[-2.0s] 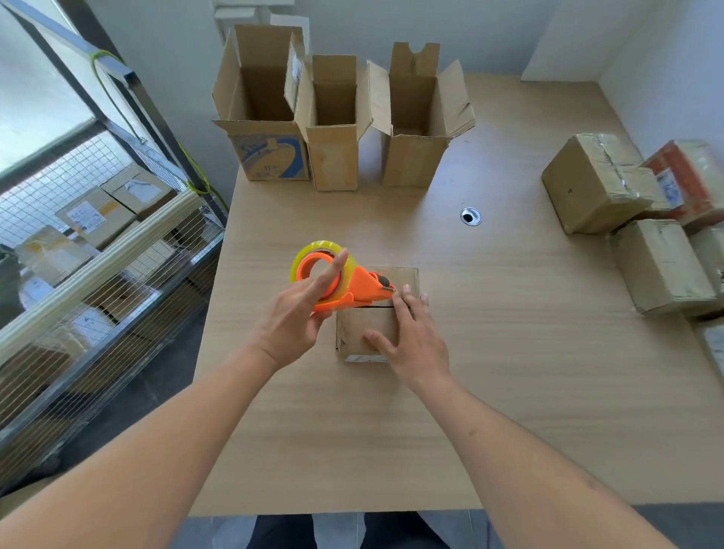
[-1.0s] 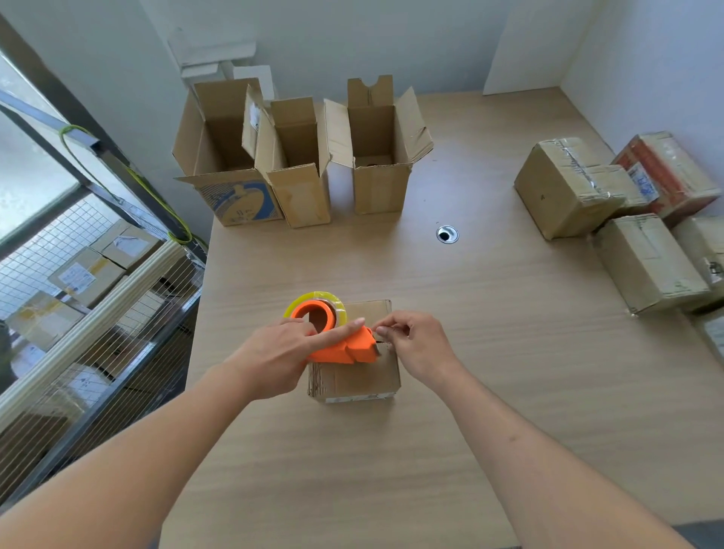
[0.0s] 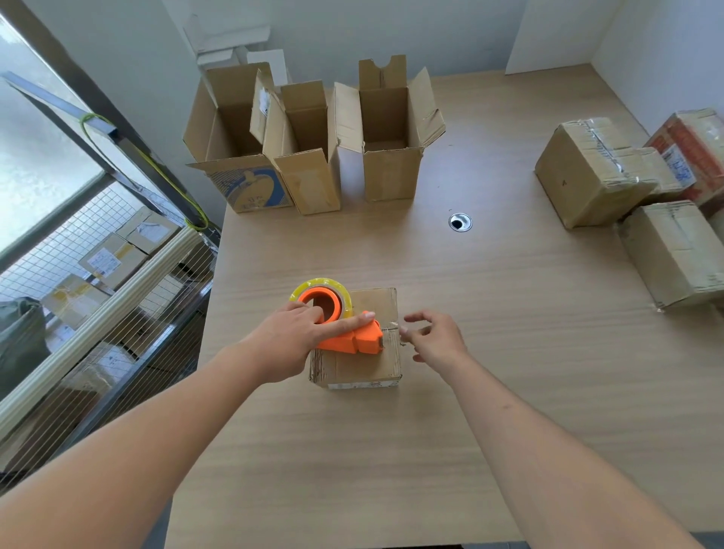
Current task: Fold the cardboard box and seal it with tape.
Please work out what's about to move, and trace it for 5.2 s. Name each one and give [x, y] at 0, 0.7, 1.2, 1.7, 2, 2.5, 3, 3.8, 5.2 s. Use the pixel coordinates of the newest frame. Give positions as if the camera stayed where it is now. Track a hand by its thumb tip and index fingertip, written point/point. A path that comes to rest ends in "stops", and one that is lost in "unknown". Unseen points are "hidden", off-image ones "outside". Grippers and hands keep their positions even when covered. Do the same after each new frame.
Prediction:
small cardboard box: [358, 338] [357, 343] [345, 347] [343, 344] [342, 343] [334, 333] [334, 331] [318, 343] [324, 353]
orange tape dispenser: [336, 321] [336, 321] [313, 331] [264, 339] [207, 356] [239, 369] [241, 390] [203, 338] [236, 400]
left hand: [312, 333]/[364, 305] [333, 341]/[367, 305] [311, 320]/[336, 290] [259, 330]/[282, 300] [216, 340]/[235, 326] [248, 353]/[260, 333] [258, 368]/[250, 364] [203, 350]/[205, 304] [229, 408]/[246, 368]
right hand: [397, 326]/[405, 320] [382, 322]/[396, 319] [374, 322]/[383, 323] [376, 320]/[383, 326] [376, 321]/[383, 325] [304, 326]/[352, 303] [298, 345]/[337, 310] [311, 388]/[296, 333] [295, 371]/[299, 348]

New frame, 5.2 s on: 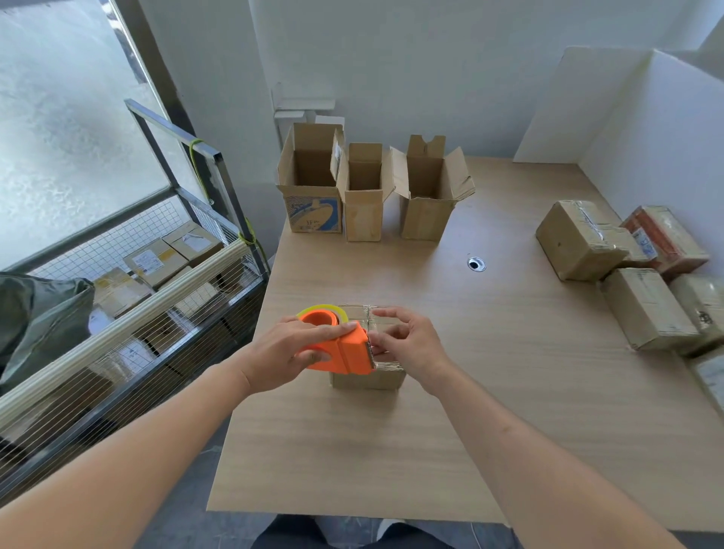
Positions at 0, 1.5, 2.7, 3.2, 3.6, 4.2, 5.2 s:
small cardboard box: [369, 351] [369, 351] [370, 333] stops
orange tape dispenser: [336, 343] [297, 364] [283, 366] [303, 367] [279, 368] [271, 362] [271, 356]
left hand: [325, 352]/[352, 317] [301, 359]/[324, 338] [289, 357]/[306, 337] [308, 355]/[318, 344] [287, 359]/[306, 339] [284, 354]/[308, 332] [282, 351]/[304, 328]
right hand: [370, 337]/[373, 321] [408, 364]/[421, 362] [367, 366]/[373, 353] [327, 358]/[374, 339] [331, 370]/[376, 340] [333, 368]/[374, 342] [332, 359]/[375, 343]

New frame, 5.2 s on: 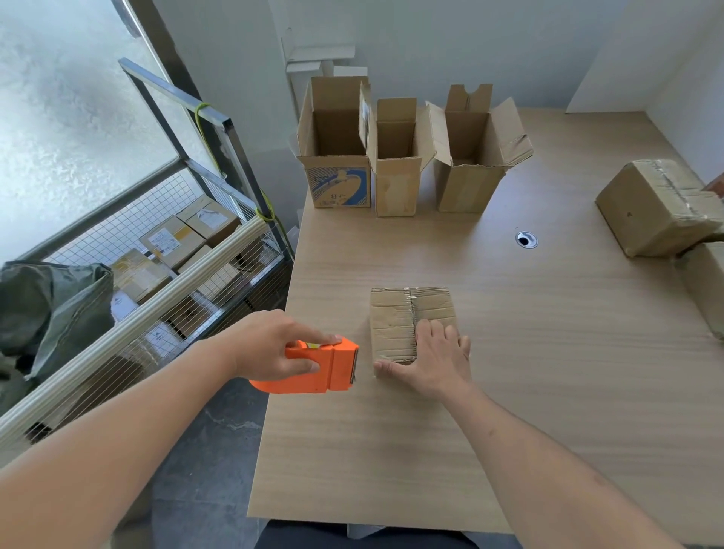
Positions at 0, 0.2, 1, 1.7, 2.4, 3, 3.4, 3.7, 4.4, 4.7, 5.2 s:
orange tape dispenser: [308, 368] [306, 365] [325, 373] [308, 341] [315, 306] [321, 301] [337, 320] [347, 340] [327, 361] [326, 352] [331, 342]
left hand: [320, 362]/[343, 334] [320, 356]/[340, 329] [351, 366]/[345, 342] [320, 331]/[312, 302] [323, 304]/[311, 266] [314, 313]/[321, 264] [325, 333]/[346, 287] [338, 348]/[366, 307] [332, 362]/[351, 322] [332, 353]/[351, 314] [338, 338]/[356, 307]
right hand: [374, 364]/[420, 341] [372, 364]/[418, 341] [371, 361]/[416, 338] [365, 349]/[415, 333] [431, 369]/[423, 332] [369, 365]/[403, 321] [420, 344]/[403, 319] [384, 327]/[382, 327] [456, 357]/[460, 349] [467, 354]/[471, 348] [454, 349]/[471, 345]

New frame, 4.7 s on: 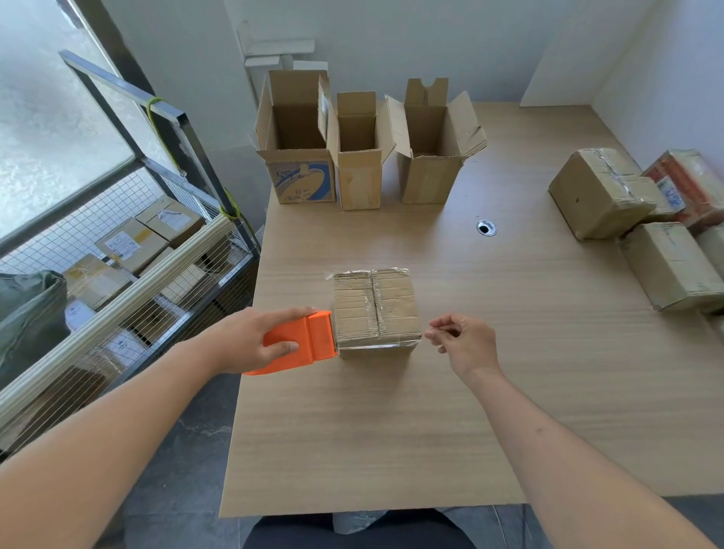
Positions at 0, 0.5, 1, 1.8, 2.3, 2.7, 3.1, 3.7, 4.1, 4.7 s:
small cardboard box: [376, 311] [376, 311] [387, 303] stops
orange tape dispenser: [291, 343] [297, 334] [313, 340] [302, 350] [289, 346] [290, 354] [290, 352] [292, 322] [298, 343] [297, 346]
left hand: [297, 343]/[315, 303] [304, 329]/[321, 297] [316, 336]/[330, 304] [311, 341]/[313, 315] [338, 331]/[344, 319] [335, 335]/[342, 327] [335, 329]/[342, 322] [315, 316]/[303, 283] [321, 345]/[311, 309] [372, 340]/[372, 326]
right hand: [431, 337]/[434, 331] [418, 334]/[435, 329] [399, 339]/[399, 329] [346, 333]/[394, 310] [352, 328]/[392, 308] [349, 331]/[391, 310] [348, 329]/[391, 308] [349, 335]/[390, 318] [347, 345]/[393, 320] [404, 334]/[403, 326]

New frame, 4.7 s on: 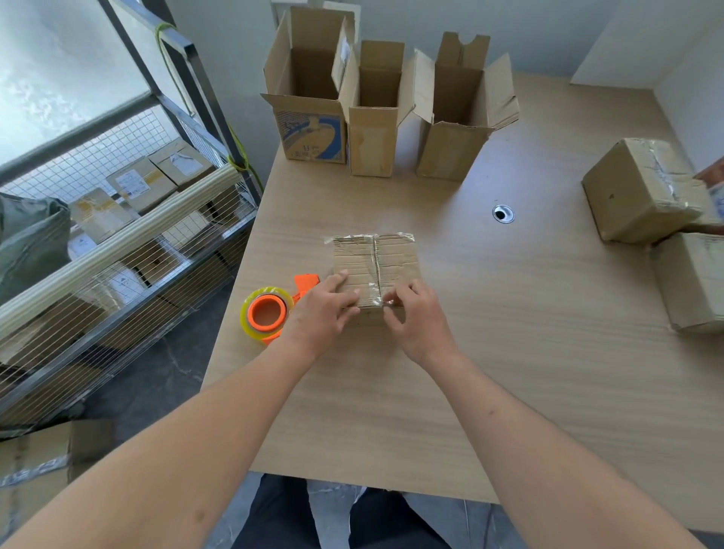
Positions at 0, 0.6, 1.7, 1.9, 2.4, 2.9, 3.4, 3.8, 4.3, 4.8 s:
small cardboard box: [377, 272] [381, 269] [396, 270] [398, 271] [405, 273] [405, 265] [402, 265] [399, 278] [398, 281] [405, 279]
left hand: [353, 314]/[356, 300] [358, 312]/[359, 296] [356, 331]/[378, 288] [346, 301]/[367, 269] [375, 307]/[395, 278] [380, 322]/[392, 290] [380, 324]/[392, 291] [379, 351]/[391, 309] [348, 304]/[359, 276] [361, 314]/[372, 303]
right hand: [388, 312]/[388, 304] [413, 302]/[427, 288] [376, 308]/[426, 278] [376, 313]/[415, 278] [438, 312]/[425, 299] [387, 320]/[421, 287] [398, 309]/[420, 285] [400, 333]/[423, 289] [391, 342]/[415, 285] [400, 317]/[410, 288]

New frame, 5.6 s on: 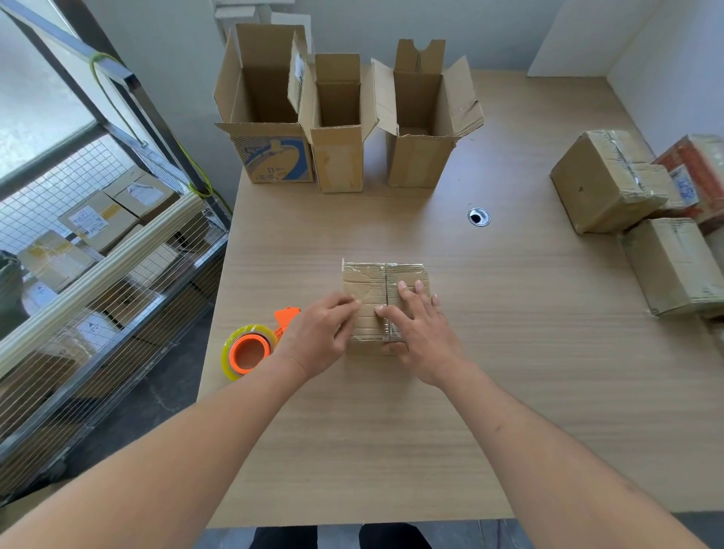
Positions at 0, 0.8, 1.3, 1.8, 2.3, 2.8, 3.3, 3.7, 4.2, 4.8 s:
small cardboard box: [386, 304] [385, 303] [386, 301] [385, 312] [440, 329] [562, 446] outside outside outside outside
left hand: [353, 319]/[359, 304] [351, 291]/[346, 250] [318, 289]/[317, 261] [315, 302]/[320, 272] [353, 300]/[358, 261] [460, 355]/[470, 315] outside/[717, 413] outside outside/[719, 335] [722, 345]/[699, 324]
right hand: [384, 343]/[378, 309] [350, 338]/[381, 309] [331, 327]/[376, 281] [341, 325]/[389, 274] [392, 342]/[438, 273] [499, 438]/[584, 365] outside outside outside outside

